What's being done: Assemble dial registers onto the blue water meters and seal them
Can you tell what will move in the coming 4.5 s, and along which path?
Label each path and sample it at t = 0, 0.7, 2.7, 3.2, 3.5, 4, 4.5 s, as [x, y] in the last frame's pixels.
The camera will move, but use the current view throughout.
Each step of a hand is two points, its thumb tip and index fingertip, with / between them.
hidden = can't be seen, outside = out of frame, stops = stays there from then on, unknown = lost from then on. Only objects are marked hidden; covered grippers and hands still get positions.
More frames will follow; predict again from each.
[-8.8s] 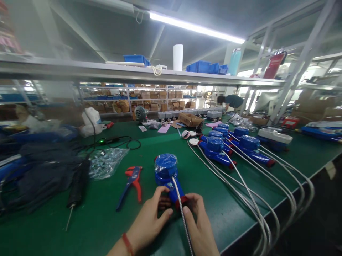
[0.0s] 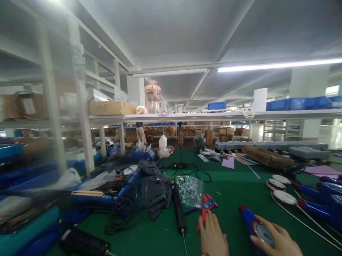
blue water meter body: [262, 237] [261, 234] [269, 232] stops
white dial register with metal cable: [284, 198] [284, 198] [223, 195] [172, 172] [209, 183] [263, 220] [275, 241]
left hand: [230, 236]/[216, 214] [224, 233]/[226, 215] [255, 193]/[228, 183] [191, 169]/[188, 163] [245, 190]/[236, 184] [294, 243]/[269, 201] [302, 255]/[280, 213]

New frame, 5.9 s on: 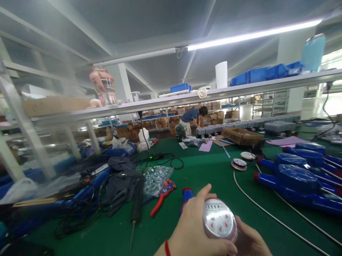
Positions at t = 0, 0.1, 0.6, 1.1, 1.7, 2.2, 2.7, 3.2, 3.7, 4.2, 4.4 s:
white dial register with metal cable: [219, 220] [219, 220] [214, 219] [209, 213] [200, 201] [195, 205] [196, 205] [196, 205] [196, 207] [196, 207] [200, 217]
left hand: outside/[209, 188] outside/[209, 187] [219, 242]/[211, 190] [210, 228]/[209, 189] [207, 209]/[198, 182] [204, 216]/[197, 195] [203, 214]/[196, 192] [202, 215]/[198, 194] [201, 216]/[198, 195] [205, 211]/[194, 180] [207, 162]/[192, 144]
right hand: [233, 216]/[216, 215] [233, 217]/[216, 215] [227, 201]/[211, 202] [226, 203]/[210, 199] [219, 206]/[209, 203] [217, 209]/[212, 206] [211, 222]/[206, 212] [212, 225]/[206, 213] [212, 227]/[205, 213] [211, 227]/[207, 213] [216, 217]/[213, 206]

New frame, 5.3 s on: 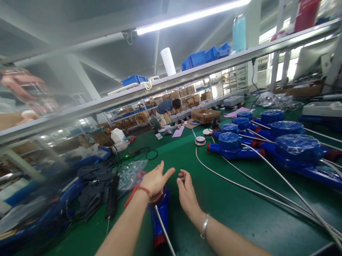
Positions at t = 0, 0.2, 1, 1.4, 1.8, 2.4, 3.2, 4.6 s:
white dial register with metal cable: [157, 196] [157, 196] [157, 196] [151, 189] [151, 189] [151, 185] [153, 188] [155, 189]
left hand: [171, 162]/[162, 153] [174, 171]/[166, 161] [161, 167]/[159, 158] [143, 194]/[149, 184] [146, 216]/[150, 185] [148, 214]/[153, 187] [145, 228]/[152, 191] [150, 215]/[151, 186]
right hand: [179, 178]/[180, 171] [180, 177]/[180, 171] [180, 175]/[181, 171] [157, 222]/[161, 181] [166, 217]/[161, 182] [161, 198]/[163, 190] [164, 210]/[166, 199] [163, 197]/[162, 187]

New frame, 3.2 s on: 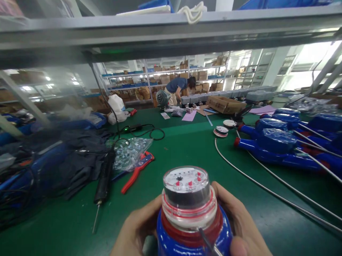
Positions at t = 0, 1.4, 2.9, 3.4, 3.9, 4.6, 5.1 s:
blue water meter body: [193, 238] [179, 213] [179, 209] stops
white dial register with metal cable: [187, 191] [176, 184] [176, 180] stops
blue plastic retaining ring cover: hidden hidden hidden hidden hidden [94, 197] [180, 191]
left hand: outside/[176, 190] [167, 223]/[167, 177] [38, 205]/[43, 199] [40, 201]/[35, 193] [36, 201]/[39, 195] [99, 205]/[102, 186] [178, 194]/[180, 172]
right hand: outside/[204, 211] [189, 200]/[182, 182] [192, 182]/[188, 178] [191, 181]/[185, 182] [194, 179]/[190, 188] [201, 180]/[194, 174] [191, 203]/[186, 177]

